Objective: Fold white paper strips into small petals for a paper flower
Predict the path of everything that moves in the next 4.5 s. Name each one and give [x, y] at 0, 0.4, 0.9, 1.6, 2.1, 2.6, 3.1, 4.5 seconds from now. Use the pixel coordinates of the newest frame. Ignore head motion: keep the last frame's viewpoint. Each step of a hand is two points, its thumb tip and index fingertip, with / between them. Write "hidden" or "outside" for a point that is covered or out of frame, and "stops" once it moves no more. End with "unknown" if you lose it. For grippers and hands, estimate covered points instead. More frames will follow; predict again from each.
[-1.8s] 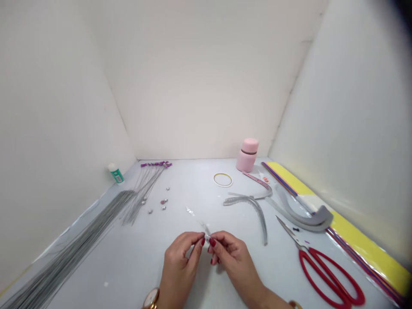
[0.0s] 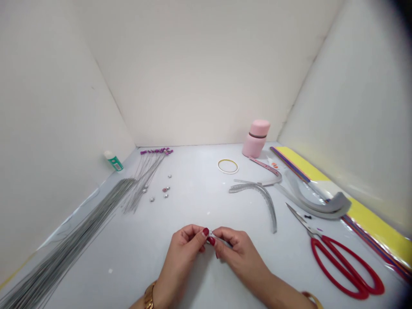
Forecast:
left hand: [208, 229]/[210, 240] [207, 229]/[207, 234] [207, 230]/[207, 234] [203, 250]/[216, 250] [205, 236]/[208, 238] [209, 233]/[209, 228] [205, 235]/[210, 237] [208, 232]/[211, 236]
right hand: [210, 238]/[212, 251] [211, 236]/[210, 246] [209, 238]/[210, 247] [223, 238]/[214, 237] [216, 240]/[208, 239] [210, 238]/[213, 250] stops

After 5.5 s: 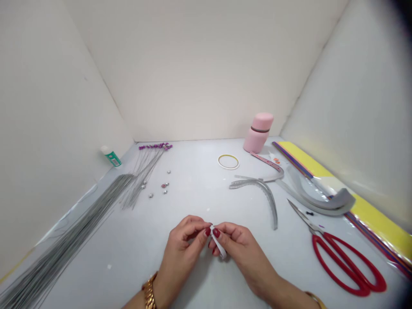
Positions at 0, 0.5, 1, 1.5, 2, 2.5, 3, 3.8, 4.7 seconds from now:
white paper strip: [216, 239] [211, 239] [209, 235] [212, 236] [221, 244] [218, 241] [213, 238] [216, 248] [216, 250]
right hand: [214, 227]/[208, 236] [212, 229]/[212, 244] [209, 232]/[211, 243] [209, 232]/[212, 243] [215, 226]/[213, 241] [215, 225]/[211, 236] [211, 231]/[209, 239] [212, 229]/[207, 237] [209, 235]/[207, 243]

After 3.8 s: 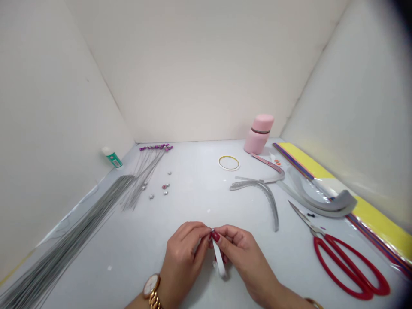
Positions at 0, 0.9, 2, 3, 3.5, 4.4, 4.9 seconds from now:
left hand: [207, 237]/[215, 234] [209, 229]/[212, 234] [206, 235]/[211, 235] [208, 231]/[212, 225] [210, 230]/[212, 232] [207, 235]/[216, 233] [209, 230]/[211, 229]
right hand: [213, 231]/[208, 239] [209, 237]/[208, 245] [213, 230]/[210, 240] [215, 229]/[210, 229] [210, 237]/[210, 234] stops

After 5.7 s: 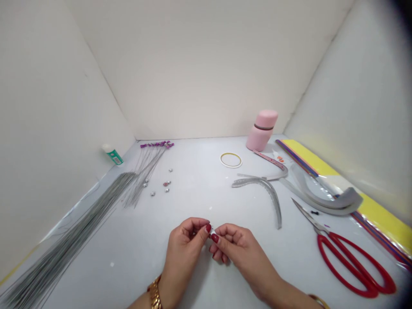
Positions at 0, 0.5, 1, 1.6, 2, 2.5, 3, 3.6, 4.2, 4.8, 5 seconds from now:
left hand: [210, 226]/[209, 226] [208, 224]/[208, 226] [206, 229]/[210, 228] [211, 230]/[216, 224] [212, 226]/[215, 231] [208, 228]/[214, 229] [210, 236]/[222, 230] [210, 228]/[215, 230] [210, 227]/[212, 230] [208, 233]/[218, 233] [210, 234]/[218, 229]
right hand: [212, 233]/[212, 243] [211, 234]/[210, 242] [212, 234]/[211, 244] [219, 224]/[213, 232] [214, 231]/[212, 241] [215, 235]/[211, 239] [215, 231]/[211, 231] [213, 231]/[213, 239] [212, 232]/[212, 241] [215, 231]/[212, 233] [215, 229]/[212, 237]

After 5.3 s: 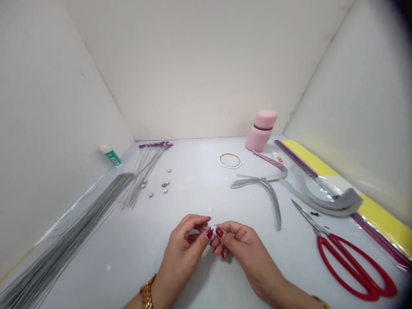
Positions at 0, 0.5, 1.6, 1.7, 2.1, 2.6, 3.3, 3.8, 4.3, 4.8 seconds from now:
white paper strip: [214, 230] [211, 231] [212, 231] [212, 231] [213, 230] [214, 240] [213, 232] stops
left hand: [210, 232]/[215, 224] [207, 229]/[211, 230] [210, 226]/[214, 233] [210, 227]/[215, 234] [214, 228]/[216, 231] [215, 233]/[213, 239] [211, 229]/[217, 233] [215, 232]/[216, 232] [213, 231]/[212, 229] [213, 230]/[213, 228]
right hand: [215, 229]/[213, 239] [212, 234]/[215, 244] [211, 234]/[212, 237] [212, 235]/[212, 239] [214, 229]/[214, 241] [213, 245]/[212, 250] [215, 230]/[216, 243] [216, 228]/[216, 227] [216, 232]/[216, 235] [216, 230]/[217, 234]

